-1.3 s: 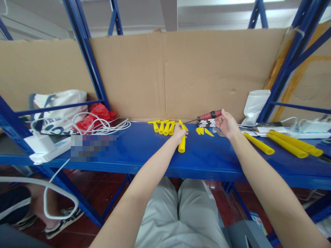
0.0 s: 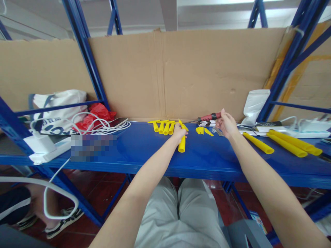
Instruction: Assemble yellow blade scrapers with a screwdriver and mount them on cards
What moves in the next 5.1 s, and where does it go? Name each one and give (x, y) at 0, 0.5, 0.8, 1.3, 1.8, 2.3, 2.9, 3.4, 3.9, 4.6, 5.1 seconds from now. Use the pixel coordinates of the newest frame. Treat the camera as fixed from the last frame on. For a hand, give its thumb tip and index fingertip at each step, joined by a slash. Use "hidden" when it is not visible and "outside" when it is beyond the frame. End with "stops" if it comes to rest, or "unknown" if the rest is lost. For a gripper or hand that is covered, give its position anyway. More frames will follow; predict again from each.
red and black screwdriver: (206, 118) (206, 117) (206, 118) (206, 117) (207, 118) (209, 124) (202, 132) (202, 136) stops
left hand: (185, 132)/(184, 124) (185, 132)/(183, 124) (186, 131)/(183, 125) (185, 132)/(183, 124) (185, 132)/(184, 125) (184, 130)/(180, 121) (183, 134)/(183, 126) (183, 134)/(183, 126) (182, 128)/(183, 123) (180, 127)/(185, 127) (181, 131)/(187, 131)
right hand: (222, 106)/(221, 115) (216, 109)/(221, 116) (218, 108)/(221, 116) (213, 111)/(218, 115) (215, 110)/(220, 116) (217, 113)/(223, 118) (211, 127)/(211, 132) (212, 129)/(215, 133) (212, 127)/(212, 129) (216, 130)/(218, 132) (214, 125)/(215, 119)

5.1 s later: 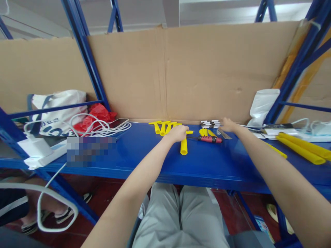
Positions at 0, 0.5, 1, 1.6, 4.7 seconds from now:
yellow scraper: (184, 142) (183, 140) (183, 141) (183, 141) (202, 140)
black and white packaging card: hidden hidden (211, 124) (213, 110) (194, 125)
left hand: (184, 133)/(190, 133) (183, 132)/(189, 133) (183, 132)/(188, 132) (182, 131)/(186, 132) (192, 125)/(191, 123)
right hand: (218, 127)/(219, 121) (209, 118)/(214, 113) (211, 123)/(213, 123) (217, 110)/(221, 107) (200, 122)/(204, 123)

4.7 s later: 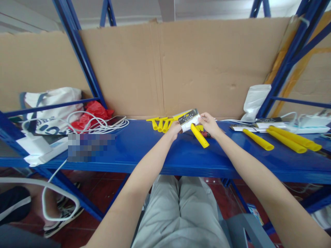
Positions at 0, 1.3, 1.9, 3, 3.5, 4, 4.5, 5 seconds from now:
yellow scraper: (197, 133) (197, 131) (207, 123) (264, 133) (264, 135) stops
black and white packaging card: (189, 120) (183, 122) (195, 110) (246, 126) stops
left hand: (188, 121)/(187, 119) (181, 122)/(182, 118) (177, 119)/(175, 117) (179, 122)/(179, 118) (184, 128)/(187, 126) (183, 130)/(185, 126) (175, 131)/(174, 123) (175, 130)/(178, 126)
right hand: (195, 117)/(200, 119) (191, 129)/(188, 125) (201, 121)/(195, 117) (250, 129)/(248, 128) unknown

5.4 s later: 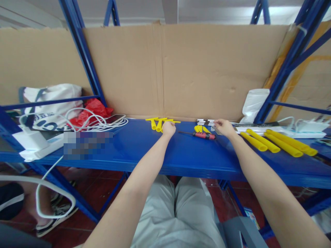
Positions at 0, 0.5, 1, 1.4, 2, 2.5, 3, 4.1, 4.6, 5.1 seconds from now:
yellow scraper: (171, 123) (189, 119) (199, 125) (196, 124) (189, 126) (177, 132) stops
metal scraper blade: hidden hidden hidden hidden hidden hidden (217, 131) (218, 131) (218, 130) (202, 120)
left hand: (172, 126)/(175, 125) (177, 120)/(181, 117) (193, 128)/(190, 123) (191, 132)/(188, 129) (190, 129)/(188, 128) (186, 128)/(184, 127) stops
right hand: (215, 124)/(212, 123) (213, 119)/(211, 119) (211, 116)/(213, 117) (207, 118)/(210, 117) (198, 122)/(201, 122) (203, 125)/(199, 125) unknown

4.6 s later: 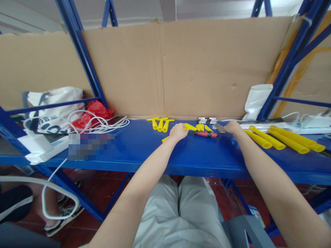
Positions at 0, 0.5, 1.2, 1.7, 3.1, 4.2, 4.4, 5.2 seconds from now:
yellow scraper: (178, 132) (179, 132) (181, 132) (182, 133) (183, 133) (183, 131) (183, 131) (187, 134)
metal scraper blade: (220, 128) (204, 118) (194, 122) (196, 123) (200, 126) (201, 124) (201, 124) (208, 130)
left hand: (188, 129)/(185, 128) (188, 129)/(185, 128) (190, 129)/(190, 121) (192, 129)/(194, 124) (194, 132)/(199, 126) (191, 130)/(199, 124) (192, 130)/(199, 124) (199, 133)/(205, 128)
right hand: (217, 127)/(222, 127) (211, 119)/(210, 122) (198, 126)/(203, 128) (200, 127)/(203, 129) (198, 130)/(202, 131) (199, 128)/(203, 128) (199, 128)/(202, 128) (201, 123)/(204, 125)

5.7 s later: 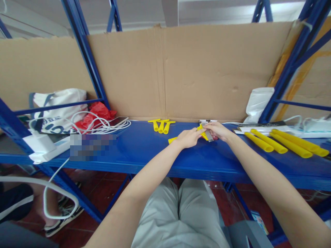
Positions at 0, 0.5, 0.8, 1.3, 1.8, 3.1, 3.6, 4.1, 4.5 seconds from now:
small yellow clamp plate: hidden hidden hidden hidden hidden (211, 132) (213, 126) (209, 127) (205, 127)
left hand: (200, 135)/(206, 129) (199, 133)/(204, 127) (198, 132)/(203, 126) (197, 132)/(202, 125) (197, 132)/(201, 125) (197, 132)/(201, 125) (196, 132)/(200, 125) (197, 134)/(198, 126) (197, 134)/(197, 129)
right hand: (201, 126)/(205, 128) (203, 123)/(206, 126) (210, 127)/(209, 130) (209, 131)/(210, 135) (209, 130)/(210, 133) (213, 133)/(211, 134) (215, 126)/(215, 128) unknown

